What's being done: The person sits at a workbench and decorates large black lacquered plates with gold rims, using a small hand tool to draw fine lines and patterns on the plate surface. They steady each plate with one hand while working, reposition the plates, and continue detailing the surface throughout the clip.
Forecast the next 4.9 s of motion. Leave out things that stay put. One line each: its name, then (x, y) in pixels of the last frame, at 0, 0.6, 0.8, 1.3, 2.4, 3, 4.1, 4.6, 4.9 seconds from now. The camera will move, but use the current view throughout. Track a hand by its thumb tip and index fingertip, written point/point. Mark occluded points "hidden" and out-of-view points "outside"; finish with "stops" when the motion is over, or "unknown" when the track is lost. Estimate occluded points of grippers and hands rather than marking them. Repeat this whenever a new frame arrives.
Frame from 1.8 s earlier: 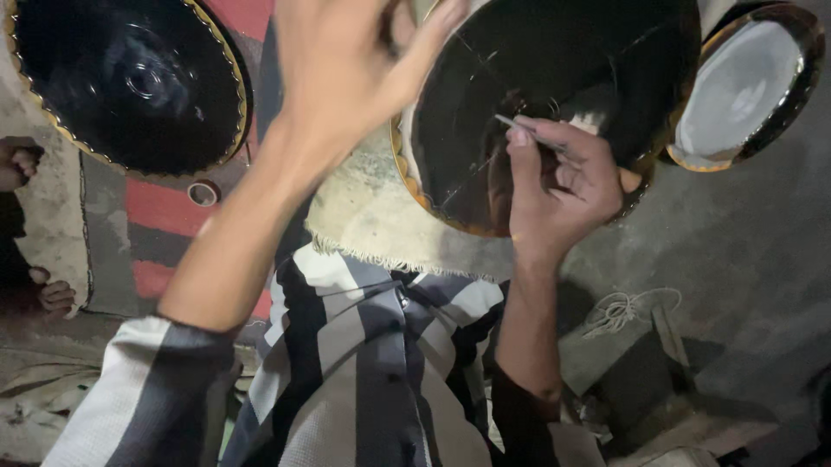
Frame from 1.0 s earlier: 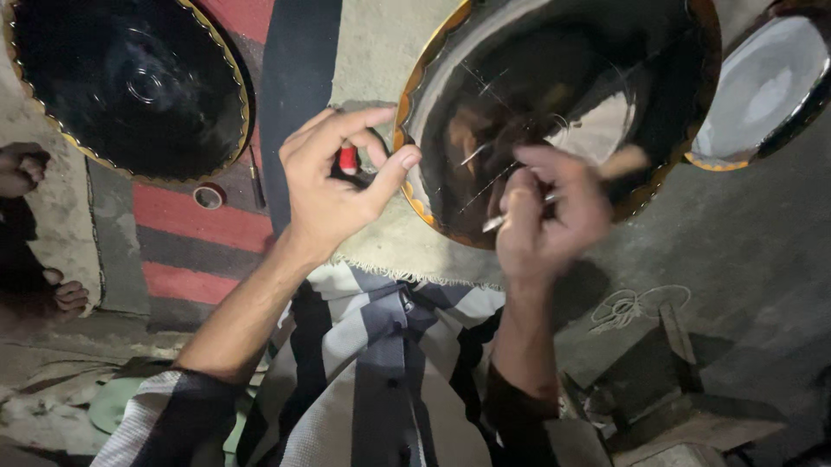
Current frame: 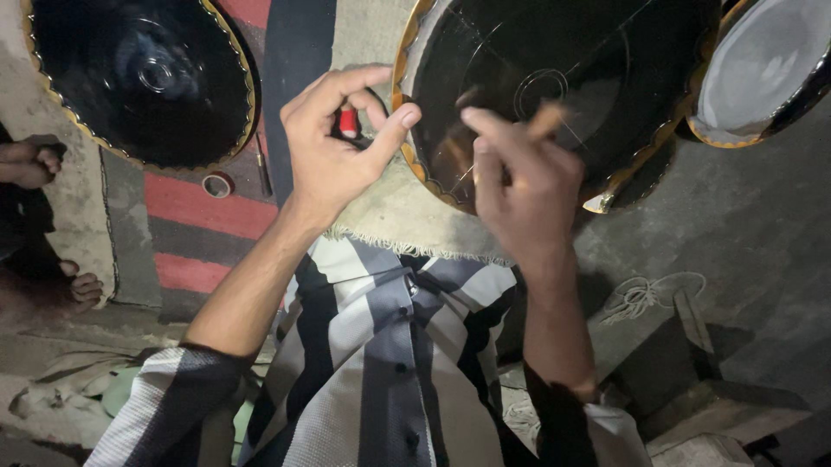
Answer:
large black gold-rimmed plate with guide lines: (556, 75) (562, 62) (555, 54) (549, 56) (549, 79) (547, 81) (548, 98) (550, 69) (559, 62)
wooden-handled metal scribing tool: (535, 132) (572, 111) (565, 100) (534, 77) (506, 124) (512, 129) (521, 156) (594, 123) (582, 110)
small red-handled tool: (349, 121) (350, 122) (345, 114) (339, 114) (342, 121) (340, 120) (344, 128) (356, 105) (364, 88)
left hand: (410, 112)/(386, 74) (413, 115)/(391, 75) (409, 112)/(387, 76) (407, 101)/(384, 68) (408, 107)/(383, 76) (419, 93)/(395, 57) (413, 106)/(388, 77) (427, 23)/outside (429, 46)/outside
right hand: (486, 143)/(474, 107) (516, 89)/(531, 80) (508, 78)/(525, 71) (501, 114)/(479, 39) (487, 151)/(457, 104) (490, 163)/(465, 112) (506, 186)/(472, 145) (541, 104)/(567, 92) (517, 93)/(538, 80)

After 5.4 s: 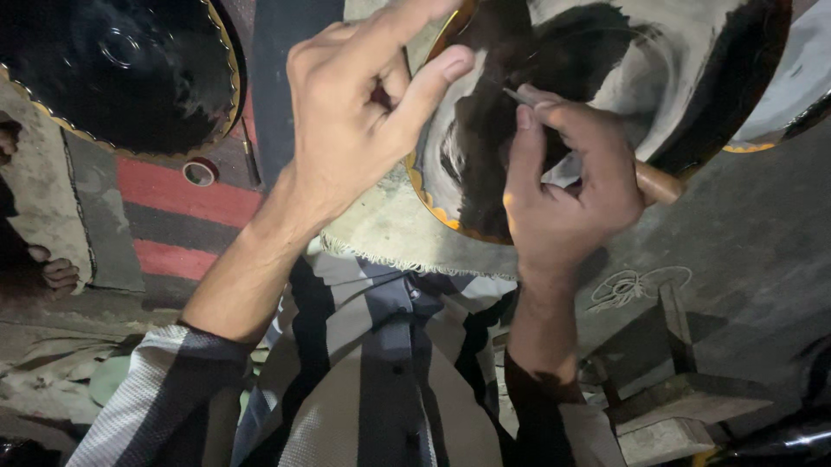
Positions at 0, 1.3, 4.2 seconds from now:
large black gold-rimmed plate with guide lines: (597, 84) (568, 76) (534, 154)
wooden-handled metal scribing tool: (595, 145) (562, 157) (564, 178)
left hand: (475, 59)/(463, 0) (457, 32)/outside (427, 127)/(370, 138)
right hand: (535, 119)/(550, 120) (505, 114)/(505, 119) (509, 150)/(522, 151)

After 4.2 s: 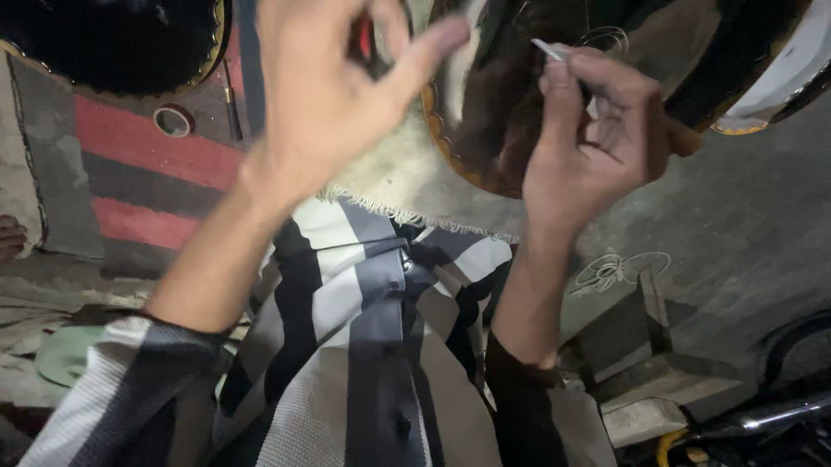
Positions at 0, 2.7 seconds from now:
wooden-handled metal scribing tool: (617, 96) (590, 138)
right hand: (553, 65)/(573, 61) (526, 106)/(530, 107)

